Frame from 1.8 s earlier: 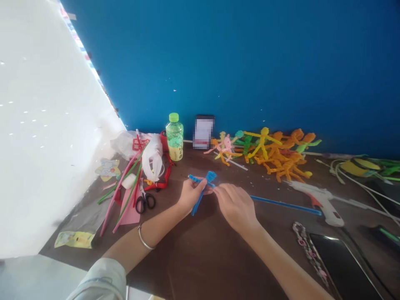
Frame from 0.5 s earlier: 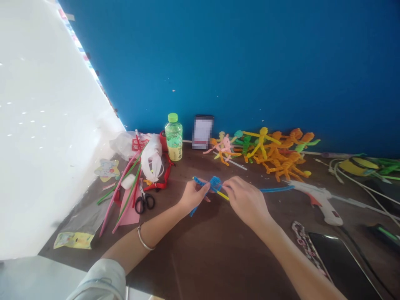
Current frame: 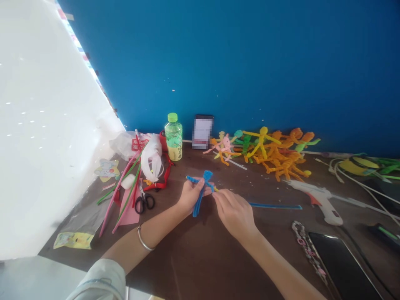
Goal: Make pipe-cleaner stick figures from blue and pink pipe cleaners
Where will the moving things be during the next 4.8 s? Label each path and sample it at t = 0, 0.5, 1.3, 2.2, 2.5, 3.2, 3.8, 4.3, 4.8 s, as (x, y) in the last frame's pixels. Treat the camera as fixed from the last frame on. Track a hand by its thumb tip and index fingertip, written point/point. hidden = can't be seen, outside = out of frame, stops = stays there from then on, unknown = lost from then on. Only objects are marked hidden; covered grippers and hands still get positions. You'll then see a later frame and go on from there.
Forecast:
left hand: (206, 178)/(206, 181) (206, 179)/(209, 183) (216, 191)/(210, 187) (212, 187)/(208, 185) (215, 191)/(209, 187) (206, 181)/(200, 180) (212, 188)/(207, 183) (207, 182)/(201, 181) (208, 185)/(205, 183)
right hand: (219, 196)/(215, 196) (223, 192)/(218, 191) (225, 185)/(224, 189) (225, 191)/(219, 188) (228, 186)/(224, 188) (216, 196)/(209, 191) (227, 184)/(222, 186) (222, 192)/(214, 191) (220, 195)/(217, 197)

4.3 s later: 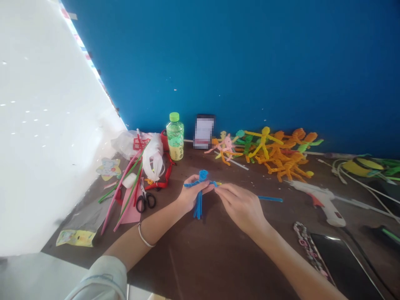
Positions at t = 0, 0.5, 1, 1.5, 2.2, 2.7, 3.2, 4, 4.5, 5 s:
left hand: (208, 182)/(203, 181) (210, 185)/(206, 183) (213, 187)/(206, 184) (206, 180)/(201, 180) (218, 194)/(211, 189) (208, 181)/(201, 180) (215, 191)/(209, 186) (218, 193)/(209, 185) (210, 184)/(204, 182) (210, 185)/(202, 181)
right hand: (223, 192)/(215, 190) (222, 194)/(218, 197) (230, 184)/(224, 187) (220, 196)/(217, 197) (229, 187)/(225, 190) (221, 195)/(218, 196) (225, 194)/(224, 198) (230, 188)/(227, 193) (219, 188)/(216, 190) (222, 190)/(219, 192)

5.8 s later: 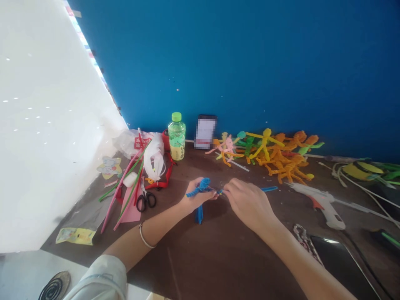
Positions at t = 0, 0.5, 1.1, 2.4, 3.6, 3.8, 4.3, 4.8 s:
left hand: (219, 191)/(209, 187) (209, 183)/(201, 181) (217, 195)/(215, 193) (213, 186)/(211, 189) (214, 187)/(214, 187) (213, 185)/(212, 185) (215, 189)/(214, 191) (218, 192)/(216, 192)
right hand: (229, 188)/(229, 195) (221, 197)/(213, 192) (227, 192)/(222, 194) (221, 190)/(218, 191) (219, 184)/(220, 188) (216, 191)/(212, 189) (224, 190)/(220, 193) (224, 185)/(225, 189)

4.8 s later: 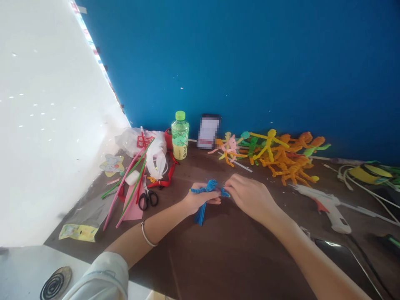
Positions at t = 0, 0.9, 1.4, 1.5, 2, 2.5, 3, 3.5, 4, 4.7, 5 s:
left hand: (221, 192)/(219, 193) (214, 183)/(213, 184) (214, 184)/(215, 185) (216, 187)/(216, 187) (219, 187)/(217, 188) (210, 180)/(210, 182) (213, 183)/(212, 183) (216, 189)/(216, 188) (222, 194)/(221, 192) (217, 188)/(216, 188) (213, 183)/(213, 184)
right hand: (228, 185)/(229, 190) (224, 191)/(217, 188) (226, 188)/(221, 190) (228, 187)/(223, 188) (224, 185)/(226, 190) (219, 193)/(210, 188) (228, 191)/(219, 188) (226, 190)/(221, 191) (225, 189)/(227, 193) (224, 187)/(223, 188) (220, 194)/(216, 188)

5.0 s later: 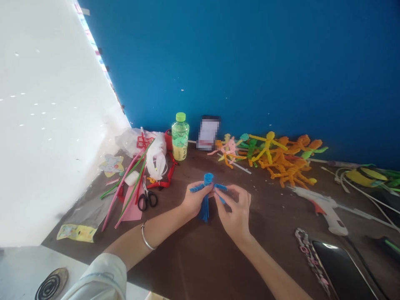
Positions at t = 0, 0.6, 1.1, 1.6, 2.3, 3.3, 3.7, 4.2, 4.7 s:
blue pipe-cleaner stick figure: (207, 192) (209, 193) (211, 196) (213, 197) (208, 194) (217, 200) (213, 196) (215, 193) (211, 193)
left hand: (213, 185)/(212, 186) (214, 185)/(217, 186) (219, 194)/(221, 193) (223, 198)/(223, 194) (214, 186)/(215, 188) (225, 202)/(225, 199) (223, 194)/(221, 195) (218, 189)/(217, 186) (214, 185)/(213, 185)
right hand: (219, 195)/(215, 189) (220, 194)/(217, 193) (229, 193)/(229, 194) (229, 192)/(229, 194) (216, 197)/(212, 193) (234, 196)/(233, 199) (229, 191)/(226, 192) (230, 189)/(225, 189) (219, 199)/(213, 194)

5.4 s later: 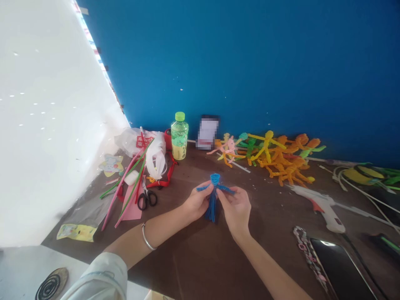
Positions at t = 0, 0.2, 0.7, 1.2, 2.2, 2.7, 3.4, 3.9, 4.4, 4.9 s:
left hand: (214, 185)/(215, 182) (213, 185)/(214, 182) (217, 187)/(217, 189) (220, 190)/(221, 191) (223, 196)/(221, 192) (218, 192)/(218, 187) (216, 185)/(217, 185) (216, 186)/(217, 188) (219, 191)/(220, 187) (215, 185)/(218, 184)
right hand: (219, 190)/(230, 189) (220, 190)/(232, 186) (223, 194)/(223, 194) (236, 201)/(222, 198) (225, 194)/(223, 192) (221, 190)/(218, 195) (219, 188)/(219, 186) (227, 196)/(216, 192) (219, 188)/(219, 192) (216, 189)/(217, 188)

